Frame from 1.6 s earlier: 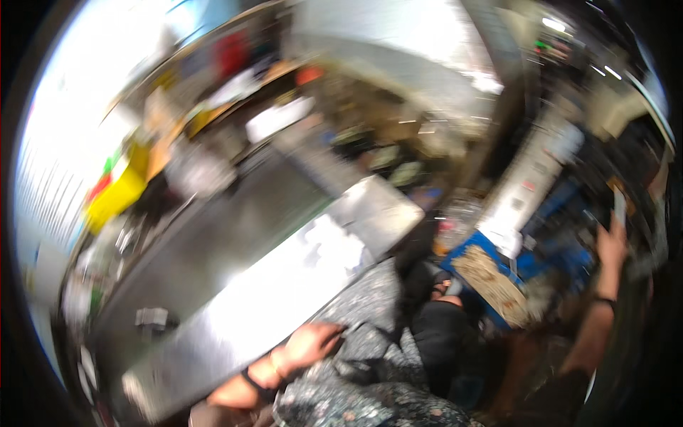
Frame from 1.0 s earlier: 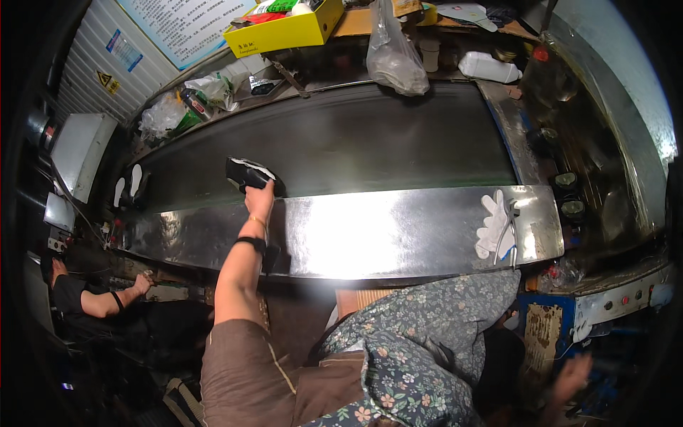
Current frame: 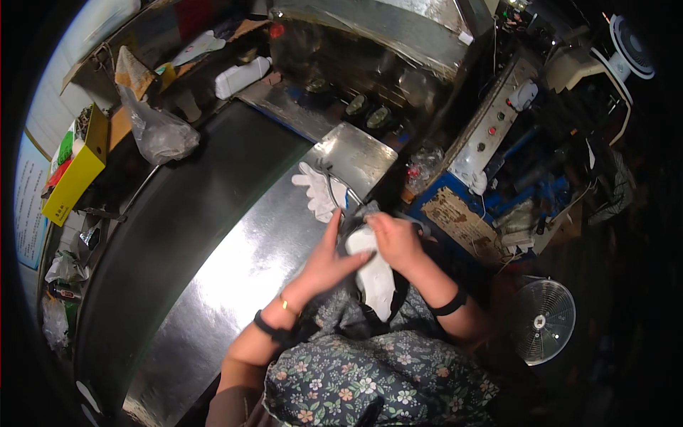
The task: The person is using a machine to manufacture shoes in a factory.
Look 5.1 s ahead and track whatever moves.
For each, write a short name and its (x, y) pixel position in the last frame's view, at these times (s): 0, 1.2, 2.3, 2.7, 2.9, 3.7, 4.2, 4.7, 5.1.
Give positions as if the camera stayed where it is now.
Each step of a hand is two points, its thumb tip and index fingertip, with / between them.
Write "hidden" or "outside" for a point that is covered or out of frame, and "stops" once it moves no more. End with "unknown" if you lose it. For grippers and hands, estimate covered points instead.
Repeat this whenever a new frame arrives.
black leather shoe on a last: hidden (570, 178) (570, 178) (570, 178) (570, 178) (587, 170) (388, 239) (342, 299) (322, 240)
black leather shoe on a last: (374, 272) (381, 272) (351, 260) (363, 261) (362, 241) (275, 228) stops
left hand: (365, 262)/(342, 217) (370, 248)/(361, 227) (352, 221)/(338, 228) (368, 265)/(343, 239) (368, 284)/(343, 250) (338, 274)/(331, 255) (373, 222)/(350, 181) (341, 271)/(337, 268) (295, 241)/(295, 238)
right hand: (374, 212)/(373, 210) (394, 245)/(378, 261) (359, 249)/(372, 237) (378, 255)/(378, 243) (381, 243)/(376, 231) (557, 189)/(579, 182) (381, 295)/(401, 254) (348, 317)/(340, 292) (428, 258)/(426, 253)

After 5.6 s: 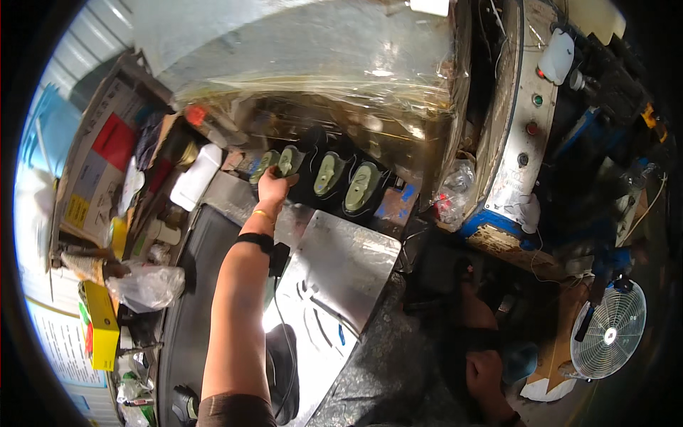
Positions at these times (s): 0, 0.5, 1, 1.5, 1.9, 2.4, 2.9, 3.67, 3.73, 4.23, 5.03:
black leather shoe on a last: (283, 371) (283, 371) (279, 378) (301, 380) (594, 329) (380, 405) (452, 386) (671, 201) (669, 201) hidden hidden
black leather shoe on a last: (186, 406) (186, 406) (186, 406) (186, 406) (186, 406) (186, 406) (186, 406) (186, 406) (186, 406) (186, 406) (195, 372)
left hand: (293, 170)/(283, 167) (288, 260)/(276, 227) (292, 368)/(250, 335) (265, 358)/(275, 342) outside/(394, 404) (360, 376)/(354, 360) (360, 405)/(358, 367) (393, 413)/(392, 401) (392, 412)/(391, 400) (392, 412)/(393, 399) (200, 398)/(189, 396)
right hand: (470, 364)/(469, 359) (463, 356)/(462, 353) (448, 358)/(447, 355) outside/(323, 385) (538, 388)/(591, 352) outside outside/(482, 397) (648, 228)/(660, 193) (643, 230)/(657, 196) (644, 212)/(655, 184) (514, 342)/(519, 324)

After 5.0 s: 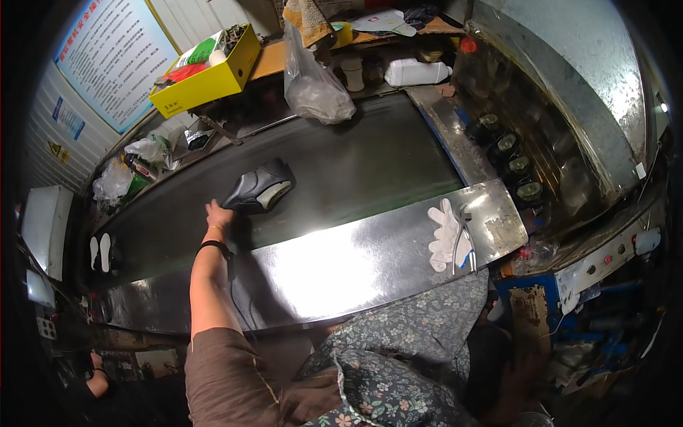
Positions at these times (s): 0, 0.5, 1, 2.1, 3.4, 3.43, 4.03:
black leather shoe on a last: (257, 189) (296, 202) (509, 380) (475, 348) (459, 327) (454, 326) (405, 257)
left hand: (231, 213)/(217, 203) (288, 223)/(289, 222) (454, 330)/(471, 292) (460, 315)/(461, 293) (447, 314)/(442, 290) (440, 317)/(433, 290) (376, 293)/(377, 257)
right hand: (516, 364)/(529, 353) (507, 319)/(510, 309) (492, 314)/(496, 304) (464, 325)/(452, 328) (451, 322)/(463, 317) (448, 323)/(459, 320) (580, 313)/(578, 306)

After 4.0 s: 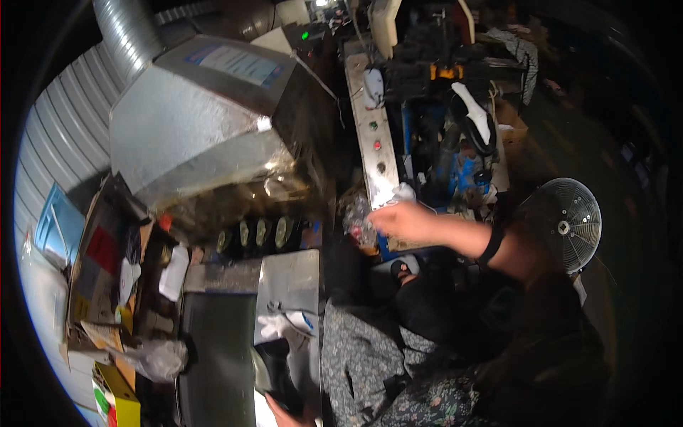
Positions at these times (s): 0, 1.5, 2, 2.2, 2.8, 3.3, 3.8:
black leather shoe on a last: (245, 236) (245, 236) (245, 236) (245, 236) (238, 221) (232, 226) hidden
black leather shoe on a last: (470, 115) (394, 365) (299, 233) (293, 225) (290, 219) (276, 223) hidden
black leather shoe on a last: (277, 376) (272, 383) (284, 376) (295, 389) (295, 389) (294, 392) (313, 358)
black shoe on a green last: (264, 235) (264, 235) (264, 235) (264, 235) (253, 218) (245, 221) hidden
black shoe on a green last: (285, 234) (285, 234) (285, 234) (285, 234) (273, 215) (261, 219) hidden
left hand: (306, 402)/(275, 393) (318, 390)/(304, 381) (301, 400)/(268, 393) (269, 382)/(238, 371) (246, 246)/(233, 249) (285, 381)/(258, 360) (278, 357)/(279, 353)
right hand: (377, 225)/(372, 224) (429, 325)/(417, 325) (296, 251)/(313, 226) (290, 246)/(308, 219) (292, 235)/(301, 212) (402, 281)/(398, 278) (322, 371)/(310, 344)

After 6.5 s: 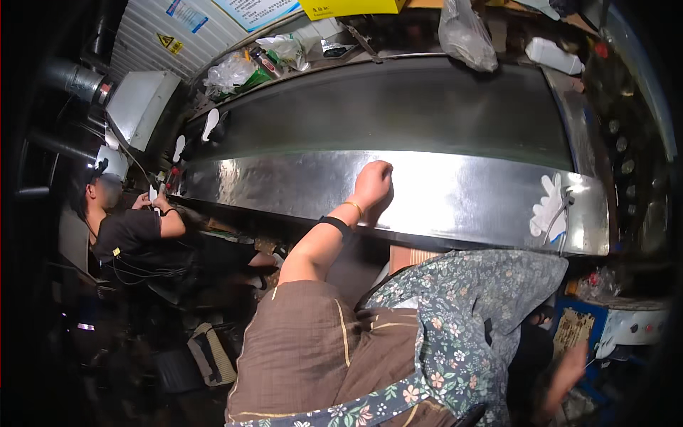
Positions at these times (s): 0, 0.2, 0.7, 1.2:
left hand: (391, 174)/(392, 168) (403, 181)/(402, 163) stops
right hand: (574, 349)/(578, 341) (491, 332)/(489, 323) outside (432, 308)/(410, 264)

